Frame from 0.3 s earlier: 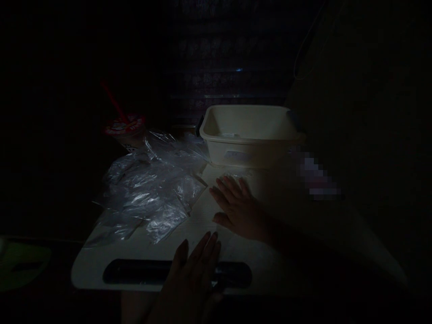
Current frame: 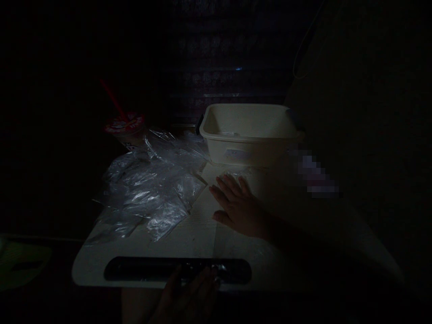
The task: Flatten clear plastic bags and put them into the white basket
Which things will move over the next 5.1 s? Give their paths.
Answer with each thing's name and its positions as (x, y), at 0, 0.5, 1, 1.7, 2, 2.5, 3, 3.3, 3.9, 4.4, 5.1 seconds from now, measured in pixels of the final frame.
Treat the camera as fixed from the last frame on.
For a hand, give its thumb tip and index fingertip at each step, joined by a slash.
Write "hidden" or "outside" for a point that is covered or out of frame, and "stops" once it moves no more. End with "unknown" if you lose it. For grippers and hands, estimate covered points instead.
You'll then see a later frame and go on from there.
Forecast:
clear plastic bag: (239, 229) (241, 227) (241, 227) (242, 221) stops
left hand: (199, 303)/(217, 288) (219, 292)/(230, 252) (220, 293)/(232, 254) (261, 299)/(278, 283) (257, 289)/(269, 268) (251, 226)/(261, 210) (246, 201)/(253, 203) (244, 199)/(246, 202) (243, 200)/(246, 203) (244, 199)/(245, 204) (260, 225)/(264, 220)
right hand: (214, 218)/(211, 190) (214, 216)/(212, 189) (229, 189)/(224, 172) (289, 193)/(292, 195) (285, 194)/(286, 196) (275, 188)/(271, 177) (264, 186)/(258, 178) (267, 194)/(259, 190) (264, 199)/(258, 191) (264, 203)/(258, 188) (264, 198)/(259, 192)

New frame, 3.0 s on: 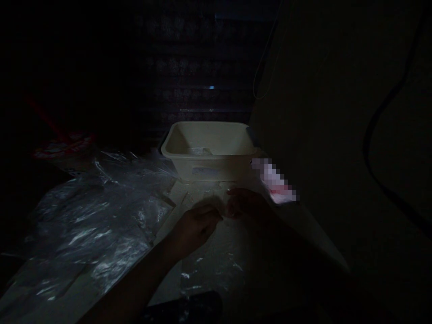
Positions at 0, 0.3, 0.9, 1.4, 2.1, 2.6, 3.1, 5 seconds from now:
left hand: (215, 222)/(223, 223) (213, 219)/(217, 221) (213, 221)/(216, 223) (213, 220)/(216, 224) (229, 247)/(235, 239) (228, 249)/(234, 243) (230, 249)/(237, 244) outside/(209, 304)
right hand: (231, 203)/(227, 195) (237, 210)/(229, 206) (234, 216)/(229, 207) (235, 219)/(229, 203) (235, 215)/(230, 208) (241, 227)/(231, 202) (242, 224)/(235, 199) unknown

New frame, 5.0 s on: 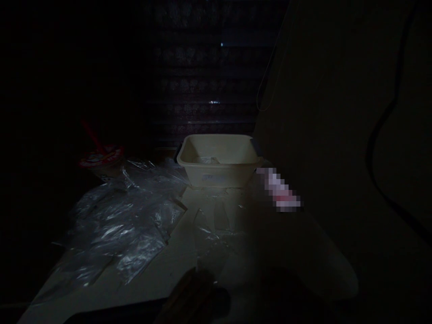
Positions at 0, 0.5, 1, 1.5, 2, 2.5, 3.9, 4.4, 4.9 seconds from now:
clear plastic bag: (221, 248) (223, 248) (226, 248) (230, 248) (231, 247) (230, 248) (229, 253) (225, 254) (224, 254)

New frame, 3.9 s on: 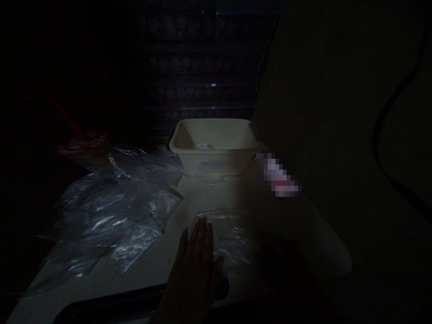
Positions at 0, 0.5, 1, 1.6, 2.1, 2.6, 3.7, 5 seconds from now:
clear plastic bag: (227, 239) (222, 241) (221, 241) (219, 240) (218, 238) (219, 238) (216, 234) (216, 226)
left hand: (218, 259)/(215, 227) (218, 267)/(210, 230) (220, 267)/(210, 229) (220, 267)/(210, 229) (212, 264)/(206, 228) (211, 259)/(204, 226) (208, 256)/(203, 227) (195, 238)/(199, 221)

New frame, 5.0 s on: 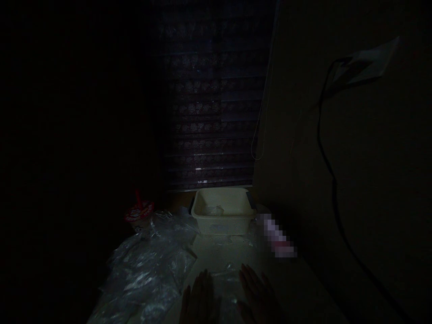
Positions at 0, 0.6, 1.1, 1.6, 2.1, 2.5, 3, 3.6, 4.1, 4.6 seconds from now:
clear plastic bag: (227, 290) (231, 291) (230, 291) (232, 291) (231, 291) (232, 290) (230, 286) (231, 286) (229, 279) (230, 284)
left hand: (209, 302)/(214, 282) (236, 310)/(232, 277) (232, 308)/(230, 281) (226, 306)/(221, 278) (225, 306)/(219, 278) (222, 302)/(218, 275) (218, 298)/(216, 278) (218, 297)/(215, 277) unknown
right hand: (242, 302)/(237, 274) (245, 295)/(242, 270) (236, 304)/(232, 277) (246, 295)/(243, 271) (239, 303)/(236, 276) (246, 298)/(242, 274) (247, 294)/(241, 272) (246, 294)/(239, 273) (244, 284)/(240, 271) (245, 291)/(238, 272)

